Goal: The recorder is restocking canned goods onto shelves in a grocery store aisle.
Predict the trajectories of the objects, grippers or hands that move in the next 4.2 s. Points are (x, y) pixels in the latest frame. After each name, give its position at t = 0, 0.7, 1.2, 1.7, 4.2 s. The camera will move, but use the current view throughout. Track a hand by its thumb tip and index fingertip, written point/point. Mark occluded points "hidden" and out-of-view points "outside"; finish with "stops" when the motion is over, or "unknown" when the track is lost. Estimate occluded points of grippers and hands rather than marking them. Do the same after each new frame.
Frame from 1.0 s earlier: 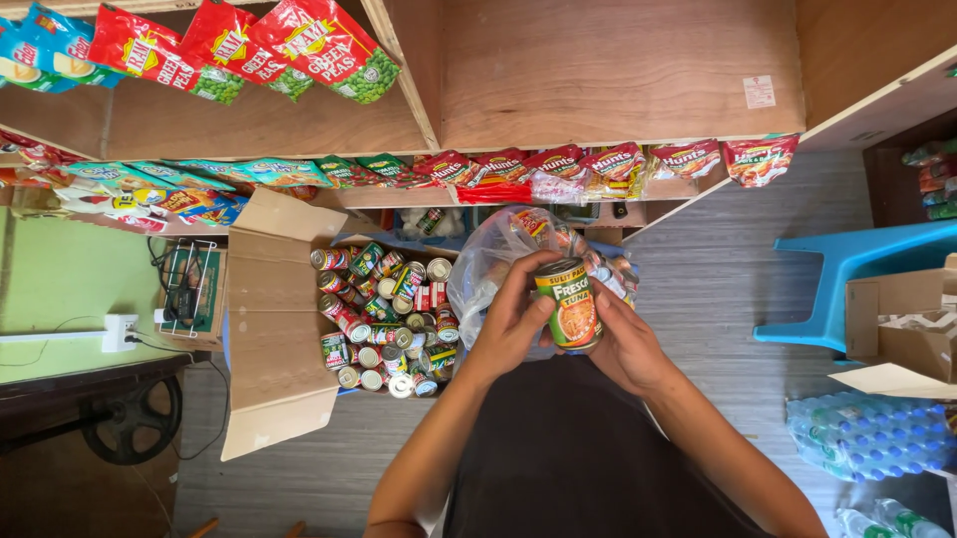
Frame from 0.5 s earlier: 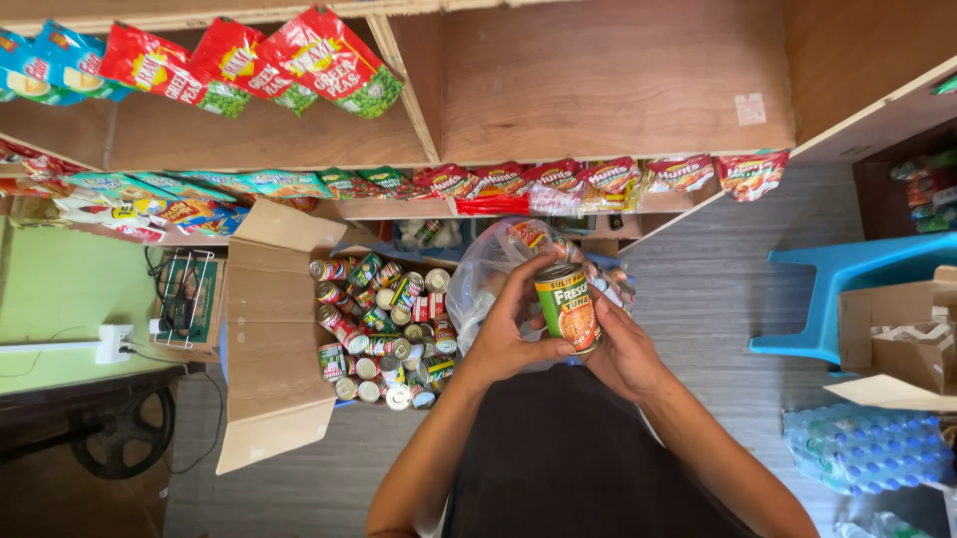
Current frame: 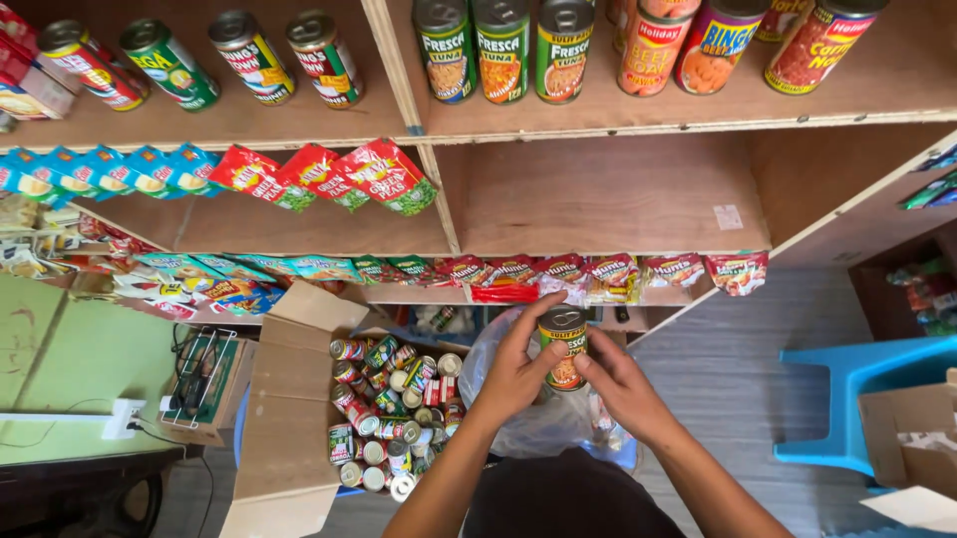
green and yellow Fresca tuna can: (564, 348) (595, 314) (615, 217) outside hidden
left hand: (566, 346)/(561, 299) (551, 180)/(521, 121) (580, 174)/(541, 102) (572, 173)/(531, 101) (551, 171)/(533, 98)
right hand: (577, 360)/(568, 327) (600, 335)/(599, 296) (608, 245)/(634, 179) outside unknown

